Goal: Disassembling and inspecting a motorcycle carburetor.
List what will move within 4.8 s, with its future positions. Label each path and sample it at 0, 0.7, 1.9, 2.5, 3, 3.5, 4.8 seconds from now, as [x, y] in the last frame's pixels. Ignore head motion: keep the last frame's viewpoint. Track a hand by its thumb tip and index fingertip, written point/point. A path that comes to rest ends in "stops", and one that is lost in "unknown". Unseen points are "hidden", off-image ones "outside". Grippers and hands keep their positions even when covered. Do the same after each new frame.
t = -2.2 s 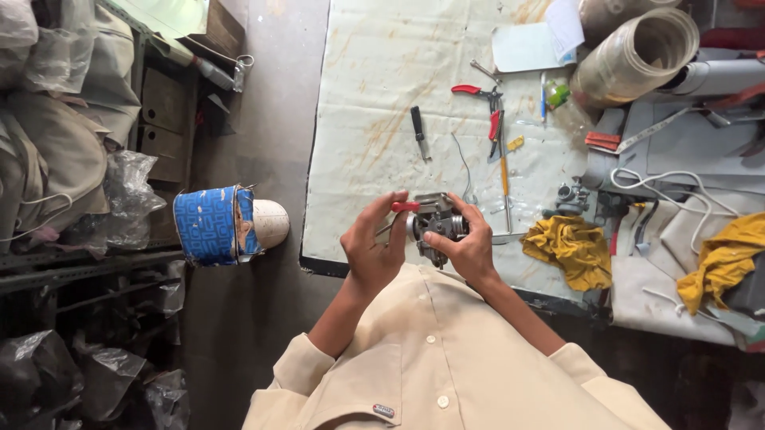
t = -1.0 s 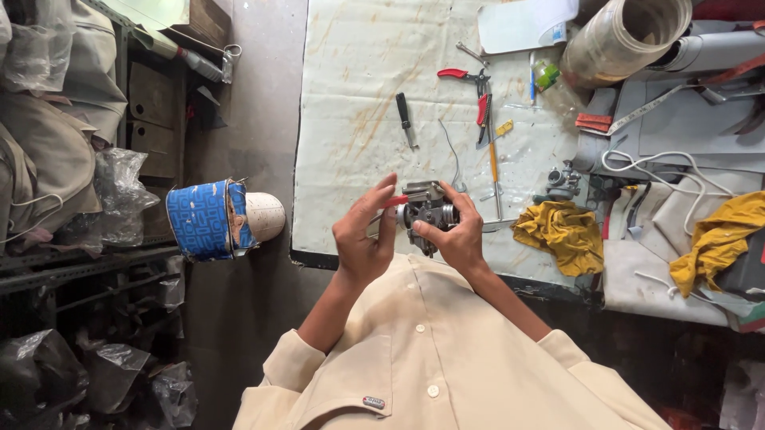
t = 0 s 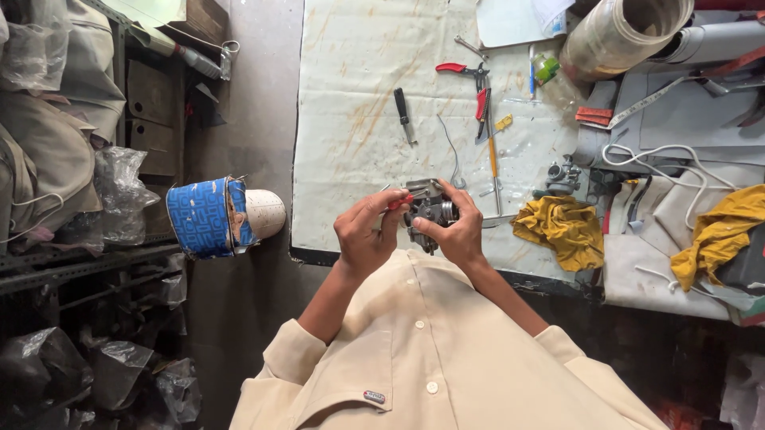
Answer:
metal carburetor: [428, 211] [440, 187] [427, 161] [421, 177] [432, 178] [432, 194] [431, 199]
small red-handled screwdriver: [400, 201] hidden hidden [394, 223] [411, 213] hidden hidden
left hand: [403, 201]/[400, 189] [359, 152]/[367, 144] [403, 149]/[410, 150] [404, 166]/[416, 173] [419, 174]/[441, 189] [395, 174]/[392, 166] [410, 185]/[414, 176]
right hand: [416, 222]/[442, 181] [436, 181]/[448, 164] [446, 139]/[431, 143] [453, 191]/[472, 167] [437, 191]/[455, 160] [428, 202]/[451, 181] [420, 208]/[449, 186]

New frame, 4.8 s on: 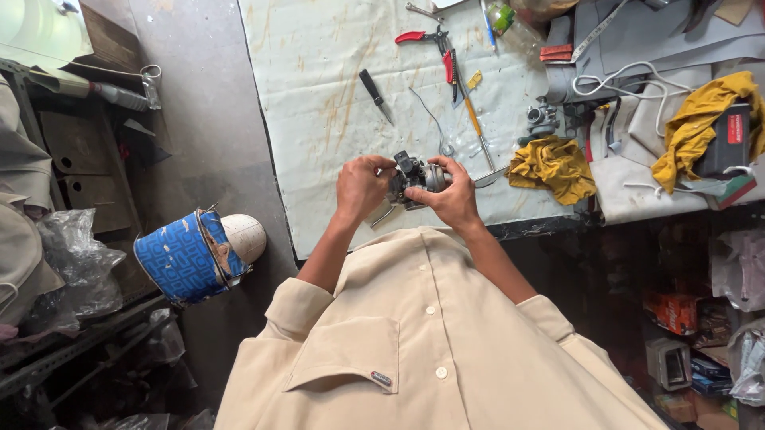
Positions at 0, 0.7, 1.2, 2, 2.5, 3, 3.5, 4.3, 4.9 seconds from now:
metal carburetor: [416, 180] [413, 179] [414, 180] [411, 181] [409, 182] [415, 184] [425, 186] [434, 185] [425, 188]
small red-handled screwdriver: hidden [357, 156] [356, 144] [361, 145] [369, 152] [385, 162] [391, 161] [414, 171] [397, 167]
left hand: [392, 171]/[393, 162] [370, 161]/[373, 142] [367, 138]/[360, 121] [380, 136]/[367, 137] [393, 145]/[372, 146] [407, 158]/[385, 157] [408, 156]/[389, 134] [419, 175]/[413, 158] [402, 172]/[387, 153]
right hand: [408, 192]/[429, 163] [409, 191]/[429, 160] [411, 189]/[428, 161] [407, 192]/[427, 163] [405, 195]/[425, 164] [408, 195]/[428, 165] [416, 198]/[435, 167] [426, 198]/[439, 163] [426, 201]/[435, 165]

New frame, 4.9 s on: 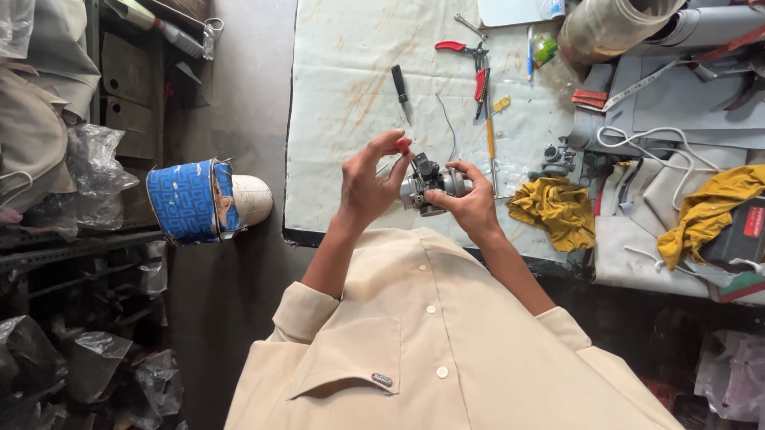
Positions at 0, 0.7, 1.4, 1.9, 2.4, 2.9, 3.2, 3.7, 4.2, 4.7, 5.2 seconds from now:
metal carburetor: [430, 185] [429, 185] [430, 184] [430, 183] [432, 185] [430, 182] [431, 179] [428, 178] [419, 180] [420, 181] [415, 177]
small red-handled screwdriver: [405, 148] [407, 150] hidden hidden [409, 153] [410, 137] [415, 126] [419, 127] [405, 124] [410, 131] [394, 122]
left hand: [409, 156]/[398, 131] [405, 153]/[407, 133] [406, 154]/[411, 140] [412, 157]/[405, 139] [417, 154]/[409, 143] [413, 145]/[414, 118] [415, 136]/[413, 110] [427, 137]/[427, 113] [405, 134]/[405, 109] [411, 139]/[415, 121] [402, 126]/[396, 108]
right hand: [427, 197]/[445, 167] [424, 197]/[442, 166] [424, 195]/[443, 166] [425, 194]/[443, 163] [427, 192]/[444, 165] [424, 192]/[442, 166] [426, 189]/[447, 166] [422, 184]/[441, 165] [414, 187]/[431, 167] stops

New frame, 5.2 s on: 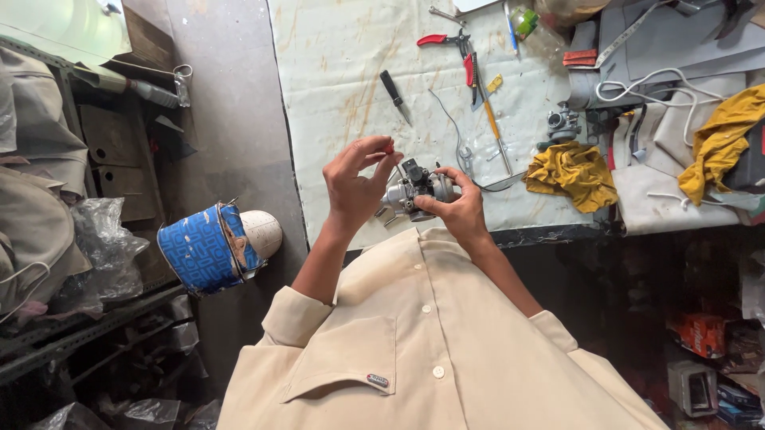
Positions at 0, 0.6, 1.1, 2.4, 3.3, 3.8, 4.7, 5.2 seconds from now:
small red-handled screwdriver: [390, 150] [386, 154] [388, 156] [405, 163] [399, 161] [400, 161] [405, 157] [421, 158]
left hand: [398, 152]/[389, 137] [399, 153]/[383, 142] [402, 156]/[387, 146] [414, 164]/[407, 155] [413, 162]/[399, 153] [414, 162]/[400, 154] [416, 158]/[407, 148] [427, 161]/[426, 148]

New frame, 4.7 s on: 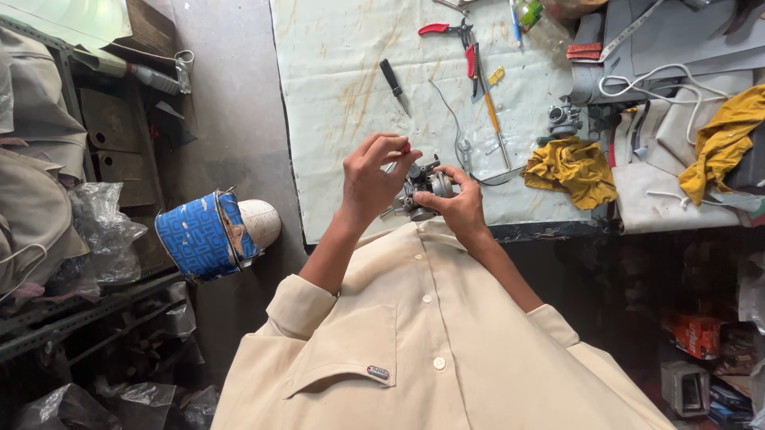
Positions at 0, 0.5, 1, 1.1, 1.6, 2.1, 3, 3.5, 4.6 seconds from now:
metal carburetor: [424, 189] [433, 189] [428, 181] [429, 184] [420, 187] [392, 162] [368, 151] [368, 143] [383, 112]
small red-handled screwdriver: [405, 149] [421, 150] [375, 146] [357, 150] [365, 184] [361, 202] [333, 157] [338, 148] [358, 117]
green-handled socket driver: hidden hidden [365, 177] [365, 177] [365, 177] [365, 177] [365, 177] [365, 177] [360, 157]
dark-handled pliers: [386, 199] [386, 199] [386, 199] [386, 199] [386, 199] [386, 199] [386, 199] [386, 199] [397, 156]
left hand: [416, 150]/[408, 140] [428, 153]/[426, 141] [385, 145]/[372, 139] [366, 149]/[355, 145] [356, 174]/[351, 166] [343, 194]/[343, 191] [316, 158]/[318, 161] [319, 156]/[320, 156] [354, 157]/[352, 153]
right hand: [416, 196]/[429, 173] [426, 195]/[438, 172] [426, 192]/[443, 166] [430, 194]/[444, 170] [421, 195]/[434, 167] [392, 174]/[398, 137] [375, 155]/[383, 133] [382, 149]/[387, 133] [402, 151]/[410, 135]

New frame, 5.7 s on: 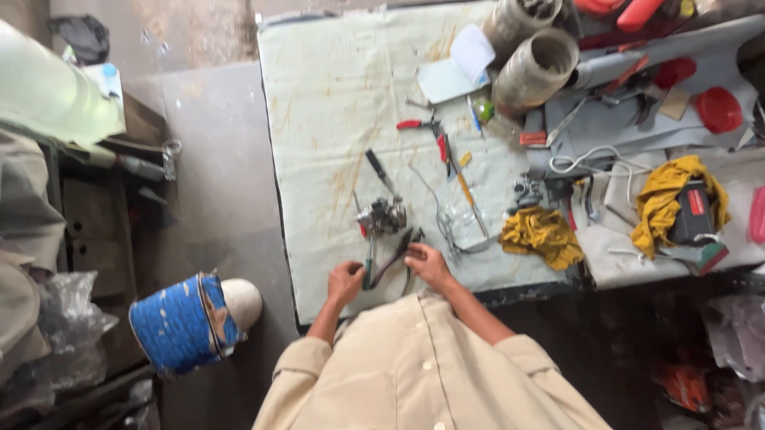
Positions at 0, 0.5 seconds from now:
right hand: [407, 259]/[408, 245] [427, 235]/[429, 221]

